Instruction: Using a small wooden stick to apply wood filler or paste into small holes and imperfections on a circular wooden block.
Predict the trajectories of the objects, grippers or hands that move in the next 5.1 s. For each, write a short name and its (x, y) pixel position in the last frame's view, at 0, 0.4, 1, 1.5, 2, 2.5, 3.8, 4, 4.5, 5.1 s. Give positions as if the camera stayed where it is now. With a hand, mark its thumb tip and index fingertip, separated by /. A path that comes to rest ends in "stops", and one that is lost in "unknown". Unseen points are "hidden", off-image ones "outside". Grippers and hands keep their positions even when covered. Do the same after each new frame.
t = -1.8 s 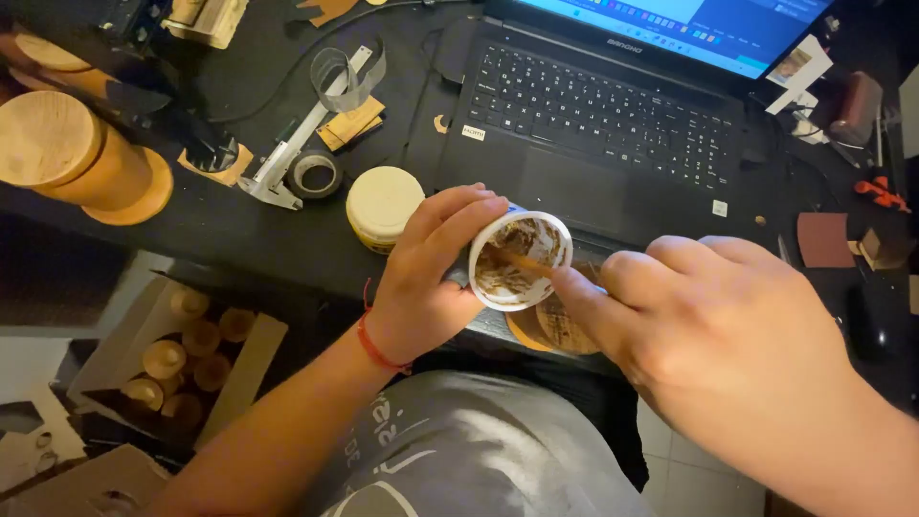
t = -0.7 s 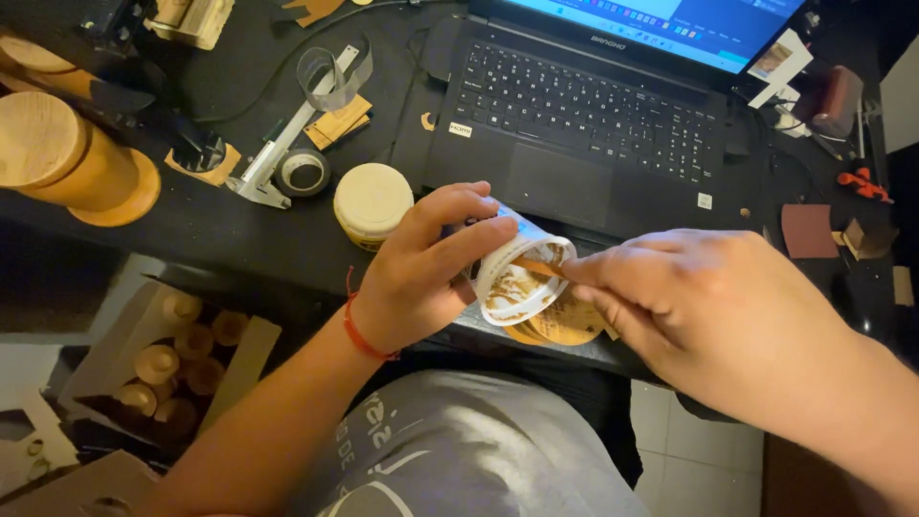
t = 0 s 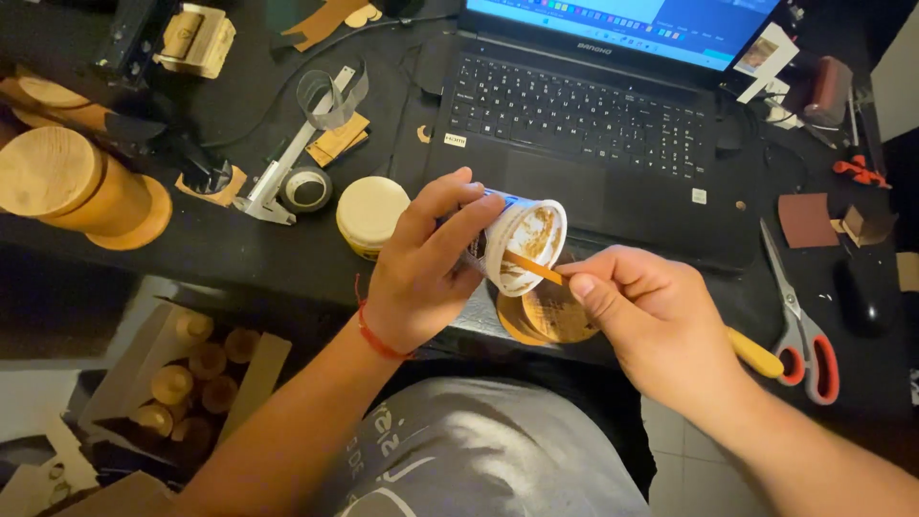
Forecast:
white plastic cup of brown wood filler: (523, 246) (509, 208) (464, 202) (474, 222) stops
flat orange wooden stick: (546, 273) (576, 251) (627, 277) (623, 311) (634, 305) (655, 310) (657, 311) (659, 312) (661, 309) (658, 325)
left hand: (464, 241)/(493, 207) (482, 233)/(471, 170) (485, 239)/(447, 180) (481, 267)/(437, 194) (547, 361)/(524, 262) (563, 358)/(548, 245) (563, 356)/(549, 250) (561, 352)/(550, 250) (557, 342)/(552, 255) (551, 340)/(553, 256)
right hand: (576, 280)/(560, 287) (639, 280)/(616, 281) (683, 328)/(663, 298) (700, 344)/(667, 325) (732, 327)/(683, 311) (716, 312)/(685, 315) (787, 329)/(706, 300) (816, 330)/(706, 295) (742, 316)/(713, 325) (711, 334)/(684, 382)

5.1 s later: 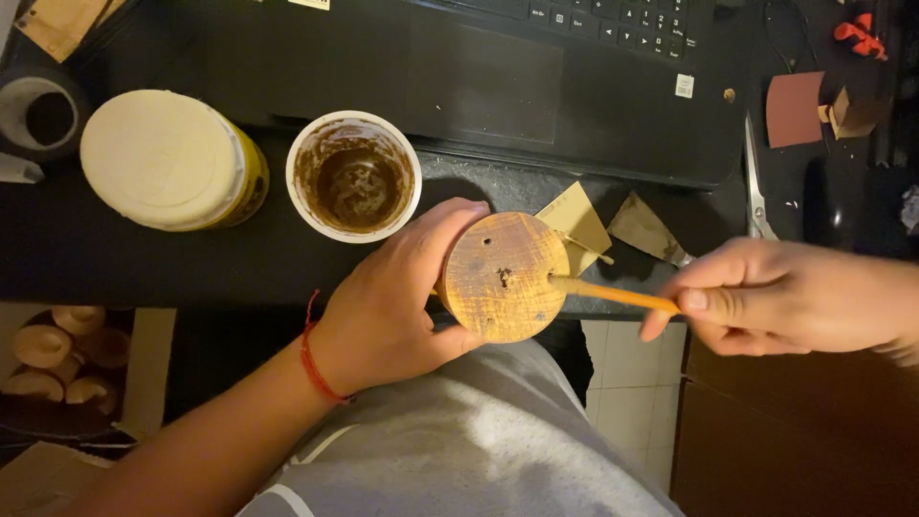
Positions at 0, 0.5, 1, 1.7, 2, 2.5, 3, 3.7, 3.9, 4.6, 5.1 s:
flat orange wooden stick: (623, 296) (636, 203) (655, 200) stops
thin wooden cotton swab: (586, 248) (586, 248) (591, 245) (600, 280) (604, 290) (612, 293) (614, 289) (616, 287) (614, 288) (578, 281) (588, 278)
left hand: (486, 328)/(486, 208) (490, 324)/(485, 205) (487, 328)/(487, 204) (505, 344)/(486, 201) (506, 342)/(485, 202) (505, 343)/(485, 203) (501, 336)/(485, 203) (504, 337)/(487, 203) (504, 340)/(486, 202) (496, 335)/(486, 207) (505, 345)/(485, 206)
right hand: (686, 303)/(643, 350) (664, 222)/(660, 195) (615, 259)/(616, 255) (636, 289)/(626, 286) (645, 306)/(623, 293) (648, 299)/(640, 306) (654, 300)/(645, 305) (657, 296)/(648, 298) (654, 297)/(644, 297) (596, 287)/(597, 281) (586, 270)/(611, 285)

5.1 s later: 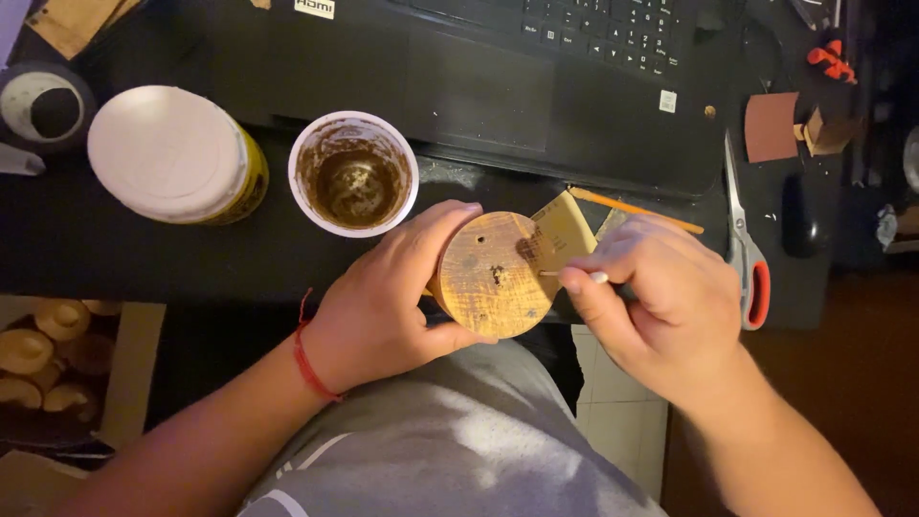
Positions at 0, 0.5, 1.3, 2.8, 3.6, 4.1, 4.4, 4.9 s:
thin wooden cotton swab: (572, 274) (572, 284) (607, 257) (603, 264) (596, 277) (588, 274) (592, 282) (587, 284)
right hand: (570, 269)/(594, 284) (571, 292)/(566, 286) (627, 252)/(614, 254) (609, 261)/(604, 262) (599, 284)/(599, 281) (591, 278)/(587, 273) (596, 285)/(590, 280) (615, 284)/(604, 292)

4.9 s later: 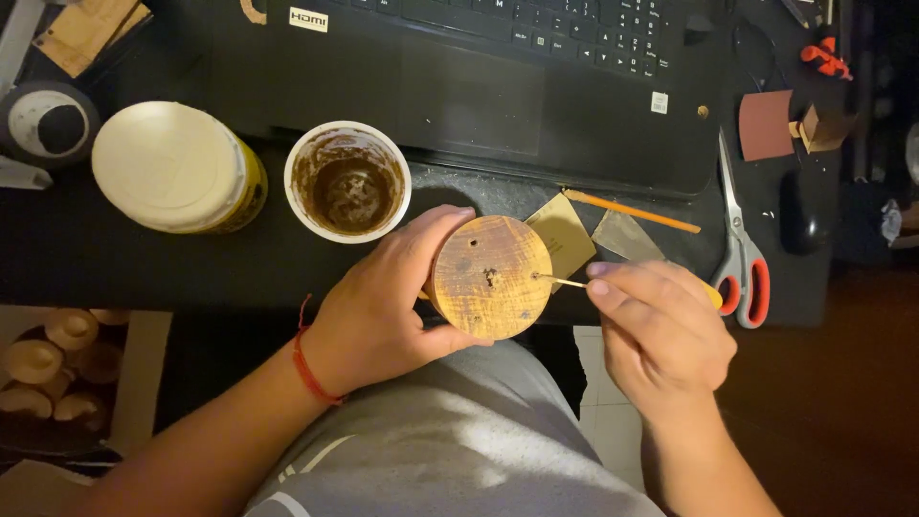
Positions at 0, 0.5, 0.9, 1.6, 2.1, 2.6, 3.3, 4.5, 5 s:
thin wooden cotton swab: (580, 284) (578, 282) (550, 298) (535, 279) (534, 256) (522, 245) (505, 255) (493, 247) (504, 253)
right hand: (607, 284)/(596, 292) (604, 287)/(591, 284) (575, 308)/(561, 297) (567, 288)/(557, 276) (563, 261)/(550, 252) (545, 241)/(542, 260) (530, 264)/(531, 262) (509, 266)/(518, 252) (491, 262)/(486, 252)

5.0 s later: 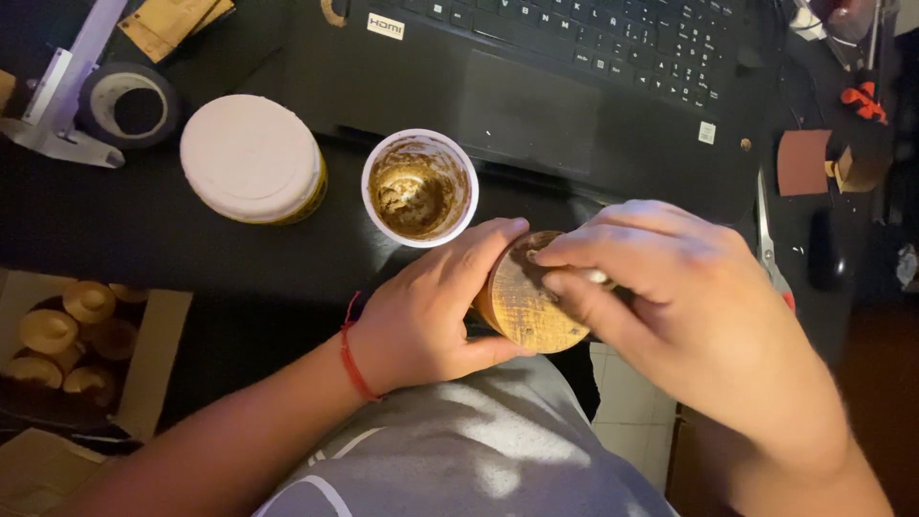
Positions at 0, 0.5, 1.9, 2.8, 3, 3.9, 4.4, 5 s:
thin wooden cotton swab: (570, 269) (575, 272) (578, 264) (575, 270) (575, 269) (588, 268) (576, 268) (583, 261)
right hand: (557, 277)/(549, 266) (564, 279)/(572, 271) (566, 264)/(568, 263) (568, 273)/(569, 268) (566, 269)/(567, 269) (583, 269)/(583, 270) (571, 271)/(569, 268) (576, 261)/(573, 260)

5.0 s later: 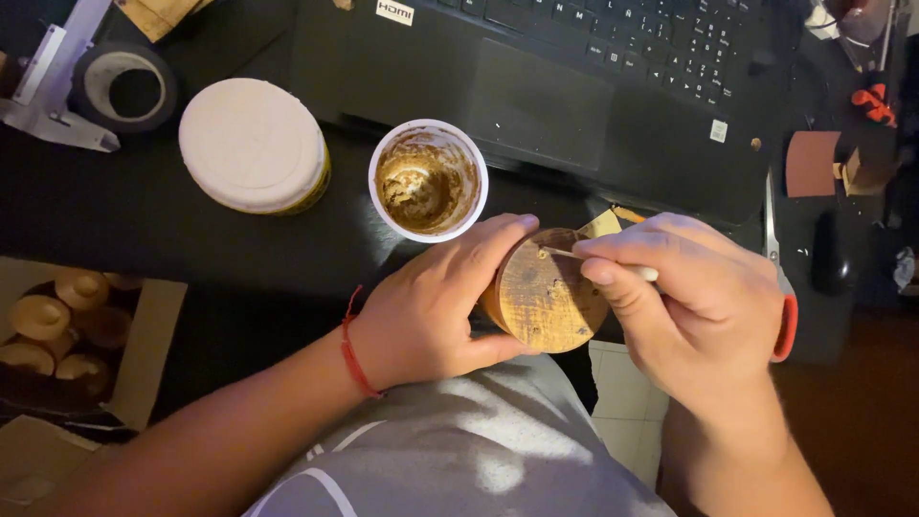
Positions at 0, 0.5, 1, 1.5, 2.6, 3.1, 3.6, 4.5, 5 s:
thin wooden cotton swab: (597, 261) (624, 263) (600, 263) (599, 268) (595, 263) (606, 268) (631, 345) (586, 363) (572, 354)
right hand: (590, 261)/(586, 260) (611, 261)/(610, 261) (590, 260)/(589, 265) (591, 270)/(588, 267) (584, 261)/(584, 262) (598, 265)/(602, 267) (617, 355)/(605, 325) (579, 351)/(586, 368) (587, 343)/(584, 408)

